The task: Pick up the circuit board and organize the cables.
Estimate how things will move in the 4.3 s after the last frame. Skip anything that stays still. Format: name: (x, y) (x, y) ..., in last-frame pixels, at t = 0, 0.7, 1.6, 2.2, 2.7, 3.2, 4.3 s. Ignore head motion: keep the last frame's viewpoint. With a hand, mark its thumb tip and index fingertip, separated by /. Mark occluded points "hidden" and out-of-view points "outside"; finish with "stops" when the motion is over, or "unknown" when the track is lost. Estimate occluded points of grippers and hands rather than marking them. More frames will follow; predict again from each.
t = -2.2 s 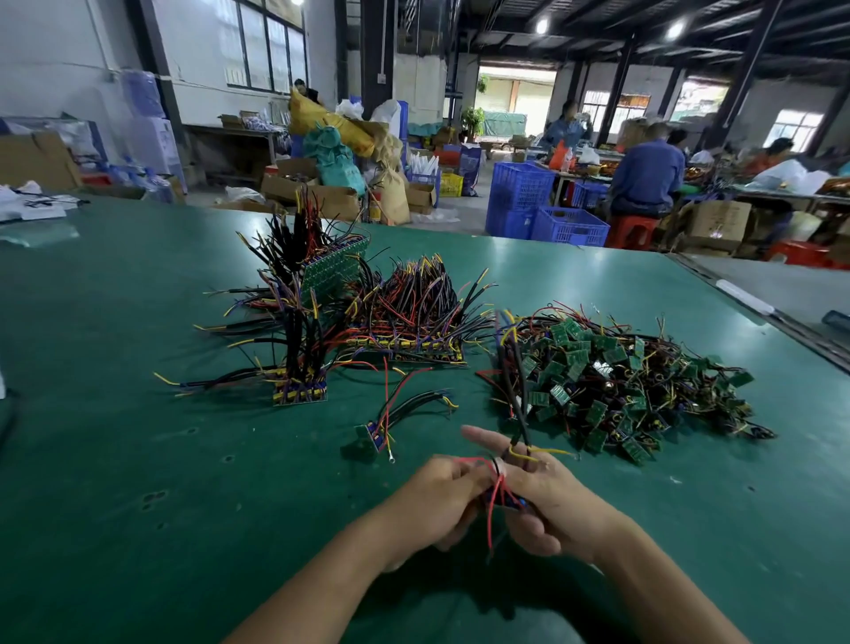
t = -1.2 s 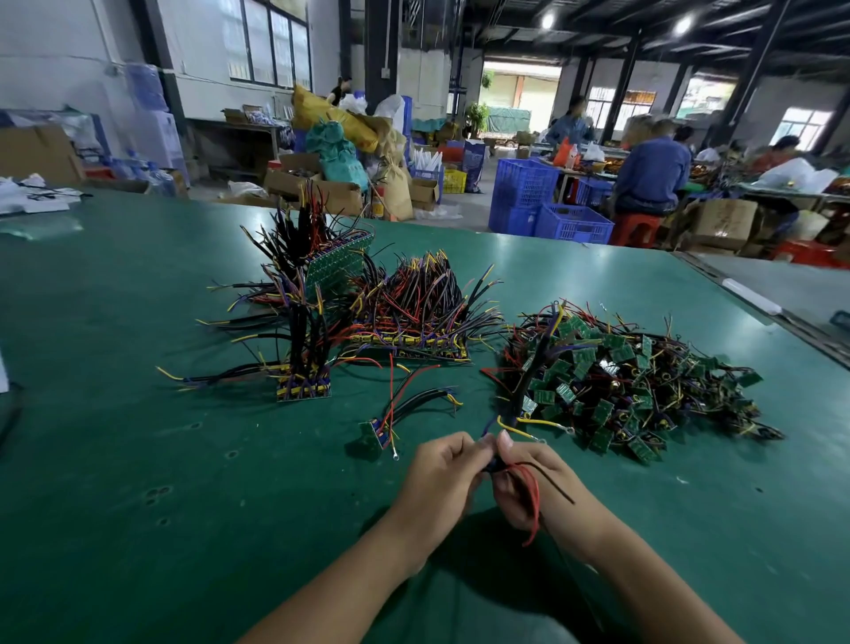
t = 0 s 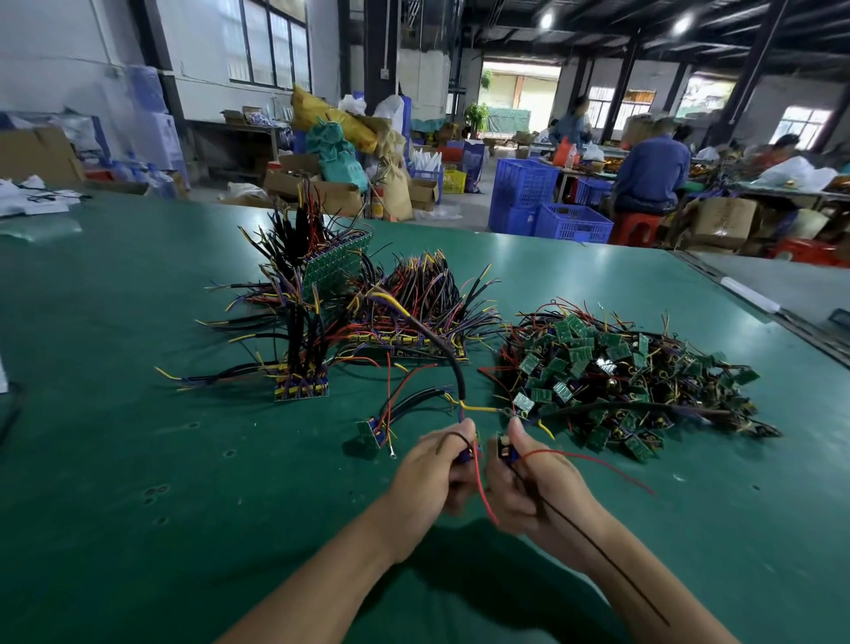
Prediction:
small wired circuit boards: (502, 449) (542, 426) (483, 443) (480, 448) (537, 421) (553, 416) (456, 426)
left hand: (471, 422)/(473, 463) (439, 435)/(402, 475) (484, 429)/(453, 369) (505, 468)/(456, 444) (461, 462)/(470, 432) (475, 471)/(452, 451) (457, 415)/(474, 414)
right hand: (505, 415)/(509, 486) (541, 394)/(533, 445) (494, 452)/(498, 437) (478, 463)/(469, 468) (544, 416)/(519, 415) (543, 410)/(533, 425) (467, 430)/(440, 425)

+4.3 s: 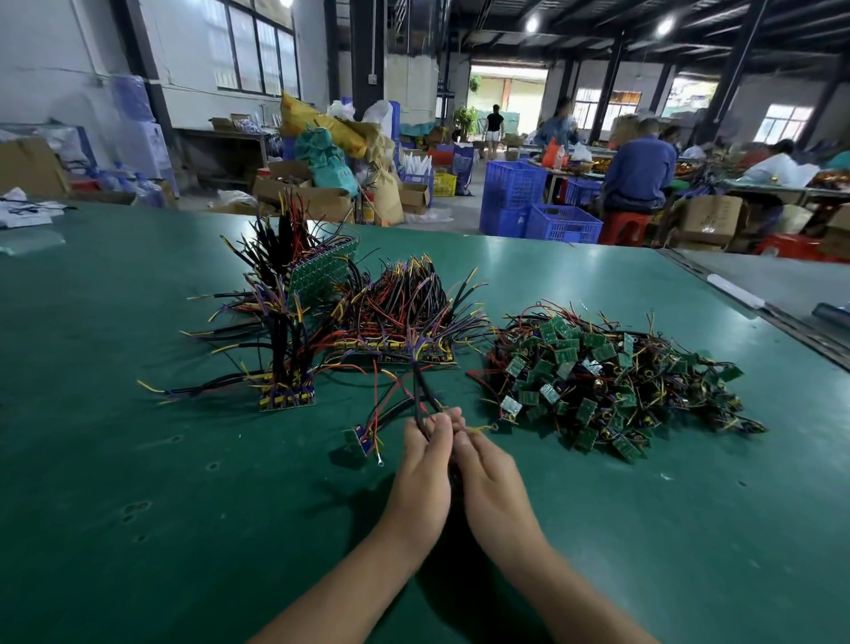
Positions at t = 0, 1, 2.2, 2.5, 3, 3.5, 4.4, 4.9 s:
small wired circuit boards: (441, 432) (421, 458) (606, 280) (582, 326) hidden hidden hidden hidden
small wired circuit boards: (365, 437) (365, 437) (365, 437) (365, 437) (365, 437) (369, 412) (439, 437) (442, 444)
left hand: (441, 420)/(459, 418) (403, 396)/(413, 399) (440, 410)/(447, 418) (444, 412)/(450, 421) (391, 414)/(367, 387) (397, 413)/(380, 405) (437, 432)/(434, 422) (445, 457)/(446, 444)
right hand: (452, 435)/(425, 431) (429, 454)/(408, 427) (583, 287)/(602, 269) (571, 310)/(592, 340) (556, 319)/(573, 311) (430, 435)/(423, 438) (450, 433)/(439, 437) (443, 450)/(444, 435)

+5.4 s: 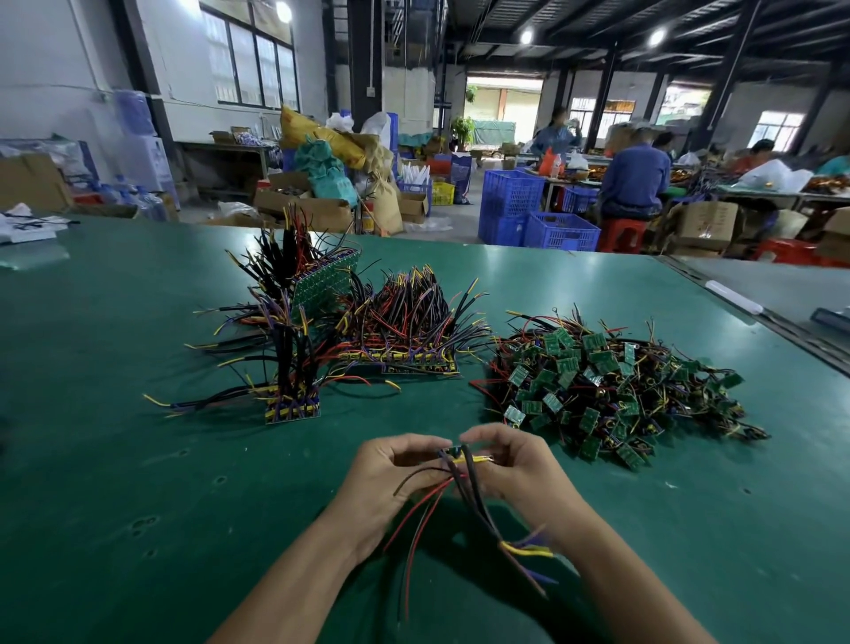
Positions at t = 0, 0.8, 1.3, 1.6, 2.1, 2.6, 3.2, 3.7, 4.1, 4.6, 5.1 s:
small wired circuit boards: (456, 457) (450, 468) (454, 437) (454, 439) (455, 445) (437, 460) (449, 456) (464, 469) (477, 460) (449, 466) (456, 458)
left hand: (457, 476)/(453, 451) (456, 478)/(450, 459) (425, 435)/(428, 431) (418, 427)/(423, 434) (413, 441)/(420, 431) (357, 415)/(412, 434) (429, 428)/(433, 430) (477, 484)/(464, 453) (480, 461)/(457, 428) (473, 448)/(474, 450) (422, 420)/(420, 420)
right hand: (458, 465)/(454, 449) (449, 489)/(448, 466) (488, 435)/(473, 411) (488, 437)/(484, 412) (480, 444)/(477, 414) (479, 432)/(476, 409) (458, 441)/(485, 454) (455, 427)/(450, 456) (453, 437)/(449, 456) (447, 499)/(444, 508) (464, 434)/(447, 441)

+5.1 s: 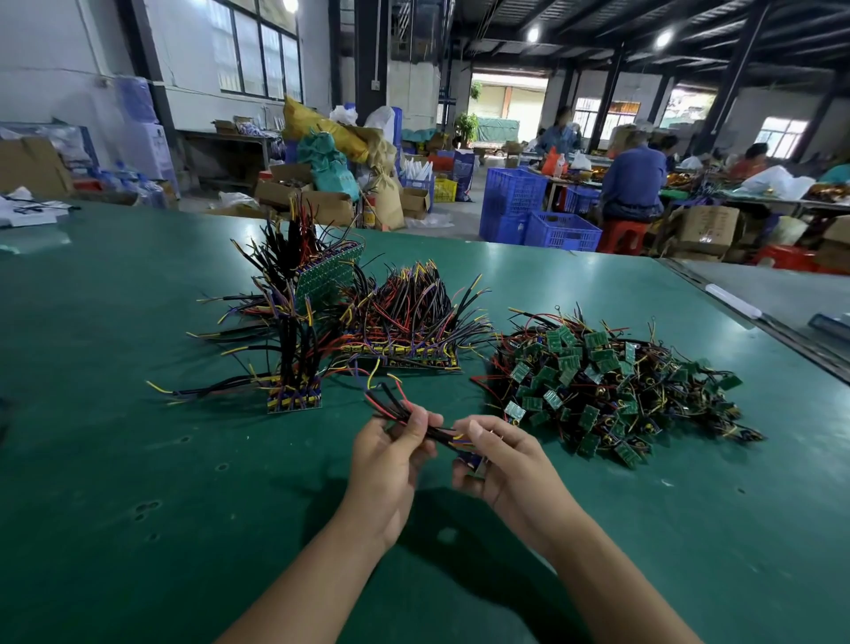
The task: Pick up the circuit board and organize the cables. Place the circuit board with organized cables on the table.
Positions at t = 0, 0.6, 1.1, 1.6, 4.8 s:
small wired circuit boards: (462, 449) (531, 372) (610, 330) hidden hidden
left hand: (425, 413)/(423, 413) (431, 414)/(411, 451) stops
right hand: (467, 427)/(450, 434) (538, 366)/(533, 363) (613, 319)/(607, 343) (569, 323)/(570, 313) unknown

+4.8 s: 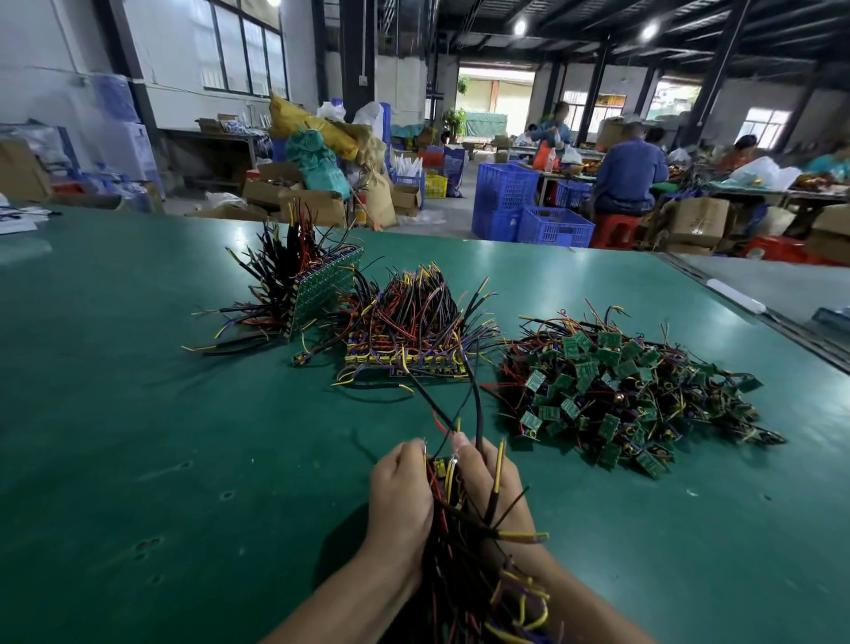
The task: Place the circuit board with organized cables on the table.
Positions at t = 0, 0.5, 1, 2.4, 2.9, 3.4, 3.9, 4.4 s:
wired circuit board strip: hidden hidden hidden (498, 448) (497, 458) (485, 458) (487, 468) (493, 480)

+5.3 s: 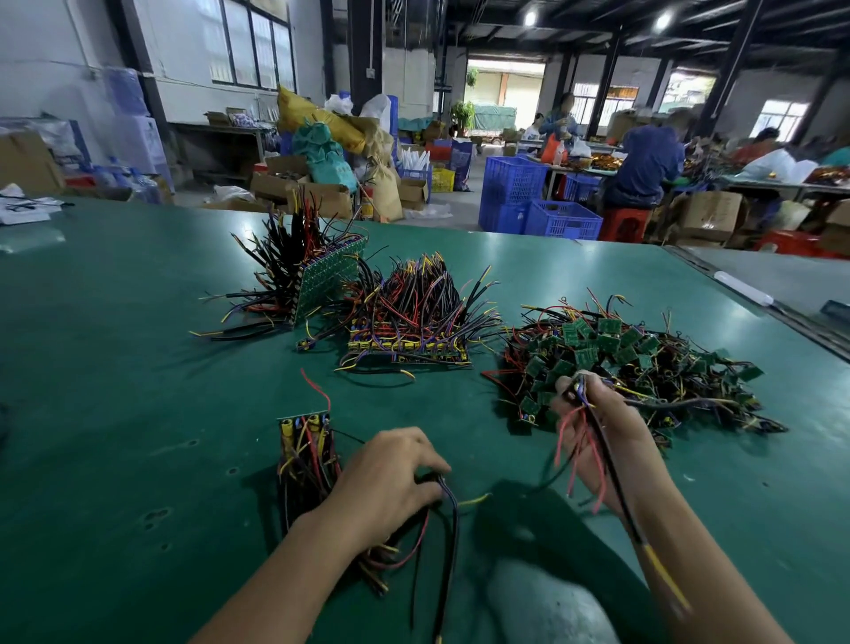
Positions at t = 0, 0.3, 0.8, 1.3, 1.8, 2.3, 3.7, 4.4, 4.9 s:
wired circuit board panel: (309, 465) (285, 467) (243, 471) stops
wired circuit board strip: (579, 398) (536, 412) (482, 434) (481, 428) (474, 433) (482, 448) (479, 427) (471, 439) (476, 452)
left hand: (453, 485)/(456, 461) (414, 467)/(428, 429) (449, 439)/(463, 406) (457, 453)/(473, 426) (471, 445)/(464, 437) (481, 471)/(476, 454) (463, 436)/(466, 400) (480, 458)/(472, 439) (475, 475)/(467, 463)
right hand: (580, 383)/(571, 385) (544, 407)/(511, 389) (485, 438)/(480, 427) (486, 423)/(470, 416) (476, 442)/(473, 438) (487, 440)/(470, 438) (489, 441)/(476, 415) (477, 442)/(470, 431) (476, 454)/(465, 450)

